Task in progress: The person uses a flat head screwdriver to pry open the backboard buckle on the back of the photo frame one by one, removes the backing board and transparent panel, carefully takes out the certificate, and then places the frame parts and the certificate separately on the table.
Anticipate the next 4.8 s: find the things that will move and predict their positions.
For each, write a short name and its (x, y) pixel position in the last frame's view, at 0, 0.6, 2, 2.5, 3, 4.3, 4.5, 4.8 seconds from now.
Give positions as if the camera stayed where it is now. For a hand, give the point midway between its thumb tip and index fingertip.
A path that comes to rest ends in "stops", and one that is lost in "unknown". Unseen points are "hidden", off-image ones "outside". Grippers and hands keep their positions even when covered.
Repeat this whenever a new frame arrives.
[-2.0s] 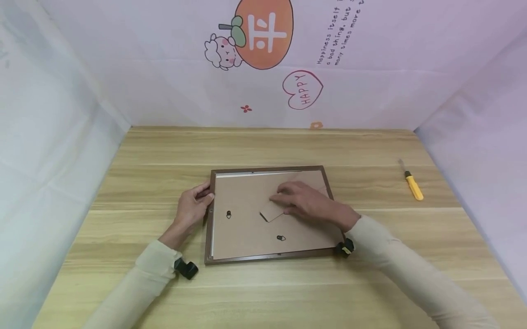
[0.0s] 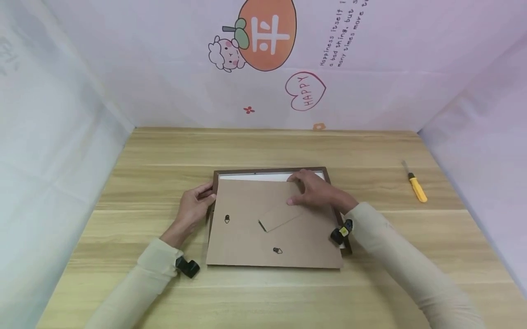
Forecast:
brown backing board: (274, 222) (276, 230) (369, 185) (367, 190) stops
right hand: (293, 193) (300, 194) (411, 191) (407, 191) (412, 193) (396, 180) (376, 179) (340, 192)

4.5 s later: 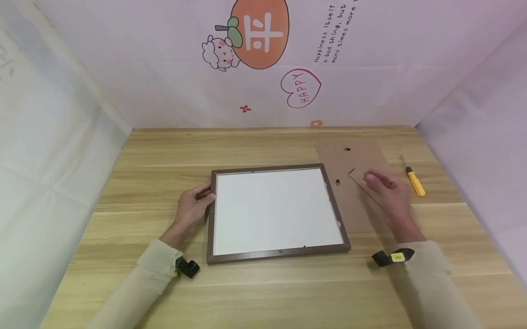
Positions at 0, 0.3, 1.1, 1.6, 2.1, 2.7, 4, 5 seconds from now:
pink-bordered certificate: (273, 209) (273, 209) (273, 210) (272, 210) (271, 200) (279, 206) (282, 165) (275, 157)
left hand: (218, 188) (218, 189) (218, 188) (218, 188) (218, 188) (217, 191) (212, 210) (213, 211)
right hand: (373, 174) (337, 189) (301, 229) (300, 234) (307, 222) (317, 214) (309, 132) (301, 125)

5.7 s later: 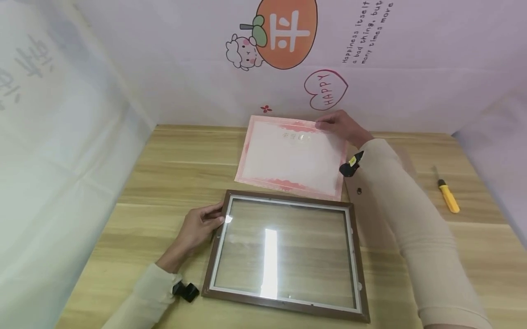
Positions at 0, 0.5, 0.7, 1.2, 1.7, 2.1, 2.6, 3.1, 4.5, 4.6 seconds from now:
pink-bordered certificate: (294, 156) (293, 164) stops
right hand: (321, 126) (318, 134) (316, 133) (314, 136) (317, 138) (316, 138) (319, 132) (329, 133) (343, 208) (346, 210)

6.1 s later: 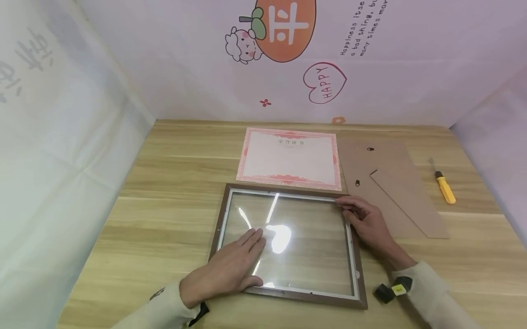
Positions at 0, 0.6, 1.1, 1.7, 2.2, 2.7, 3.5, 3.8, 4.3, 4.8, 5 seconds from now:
transparent panel: (285, 240) (284, 240) (284, 239) (284, 239) (283, 230) (269, 200) (215, 175) (197, 178) (186, 175) stops
left hand: (269, 261) (269, 264) (269, 265) (266, 272) (265, 264) (251, 233) (186, 166) (170, 174) (160, 182) stops

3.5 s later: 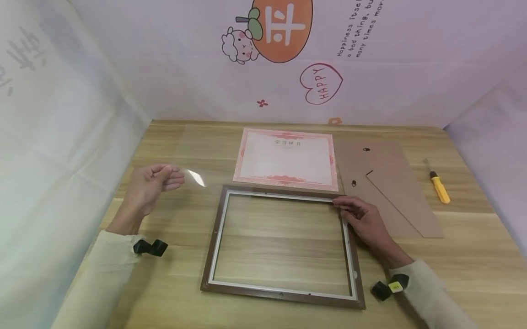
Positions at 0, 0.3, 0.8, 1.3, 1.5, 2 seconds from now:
transparent panel: (212, 176) (193, 179) (183, 176) stops
left hand: (182, 168) (166, 175) (156, 183) stops

